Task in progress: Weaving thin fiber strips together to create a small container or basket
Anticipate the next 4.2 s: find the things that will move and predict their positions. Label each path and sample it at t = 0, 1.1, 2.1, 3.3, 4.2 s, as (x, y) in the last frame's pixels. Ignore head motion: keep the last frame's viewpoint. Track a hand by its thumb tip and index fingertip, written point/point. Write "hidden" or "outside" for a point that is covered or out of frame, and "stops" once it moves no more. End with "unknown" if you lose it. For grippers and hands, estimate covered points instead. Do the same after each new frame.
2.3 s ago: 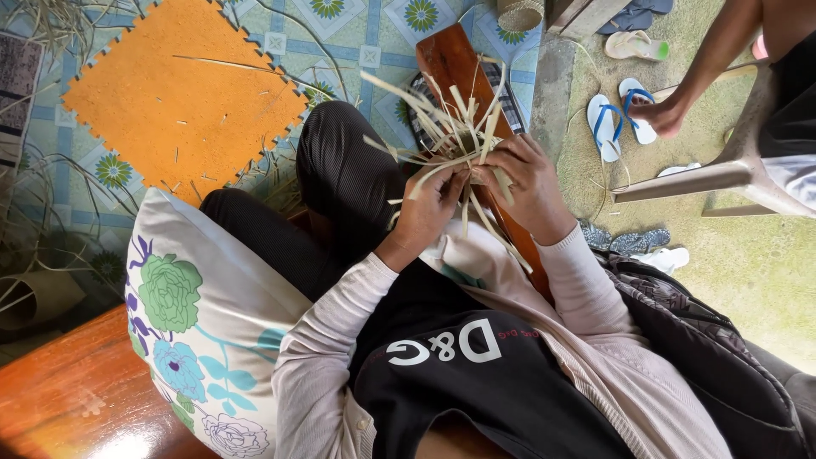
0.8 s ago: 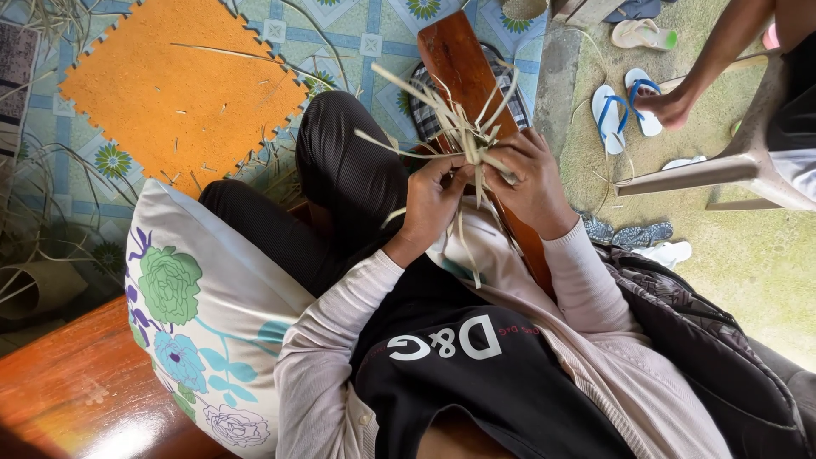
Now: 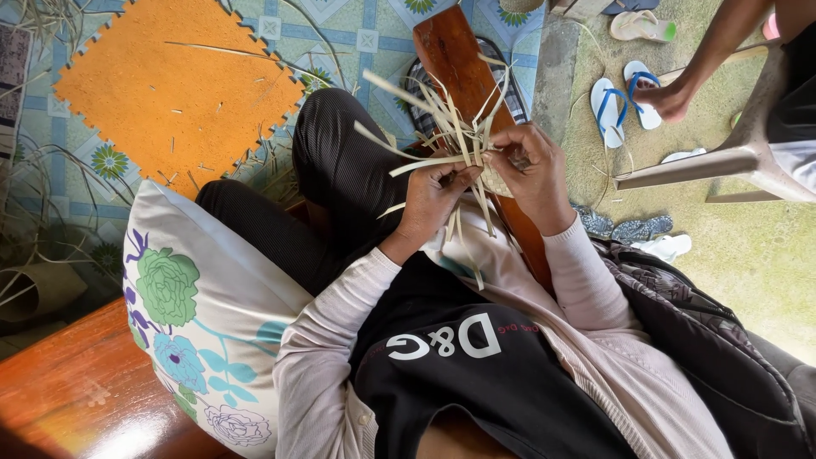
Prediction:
partly woven fiber basket with loose strips: (482, 163) (473, 154) (477, 164) (476, 146) (476, 151)
left hand: (484, 168)/(483, 163) (480, 170)/(475, 167) (460, 170)/(464, 167) (464, 156)/(469, 163) (470, 159)/(472, 167)
right hand: (484, 152)/(489, 138) (486, 175)/(480, 154) (493, 183)/(479, 156) (478, 172)/(463, 174) (489, 163)/(477, 166)

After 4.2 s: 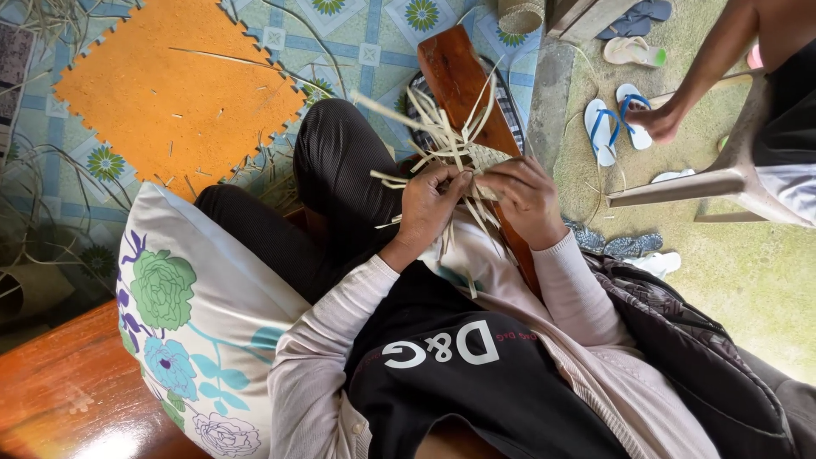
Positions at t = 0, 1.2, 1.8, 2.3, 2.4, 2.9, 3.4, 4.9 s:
left hand: (469, 171)/(470, 179) (486, 183)/(472, 191) (463, 158)/(464, 168) (451, 174)/(454, 174) (447, 171)/(452, 169) (466, 172)/(463, 172) (472, 178)/(475, 177) (481, 174)/(477, 168)
right hand: (487, 175)/(475, 178) (491, 177)/(490, 172) (464, 188)/(458, 172) (470, 186)/(471, 167) (466, 188)/(470, 164) (478, 180)/(475, 162) (482, 180)/(479, 164) (489, 190)/(483, 188)

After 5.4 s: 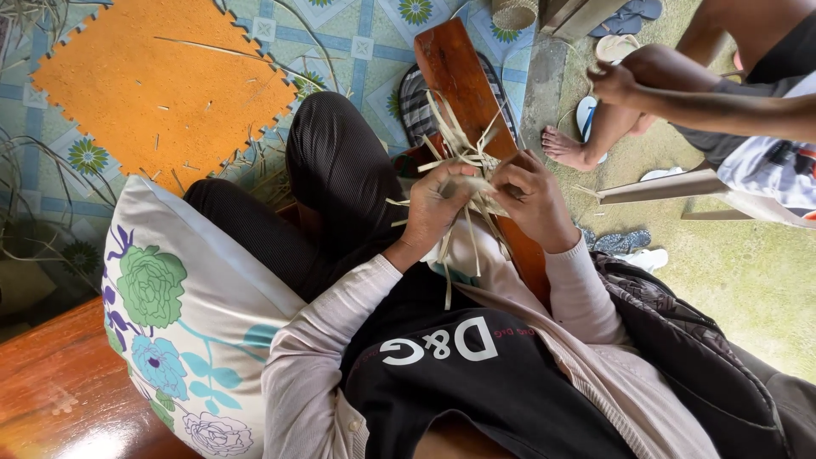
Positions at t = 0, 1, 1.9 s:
left hand: (479, 181)/(478, 169) (454, 177)/(461, 170) (454, 161)/(450, 159)
right hand: (490, 191)/(493, 190) (473, 190)/(468, 165) (472, 191)/(468, 152)

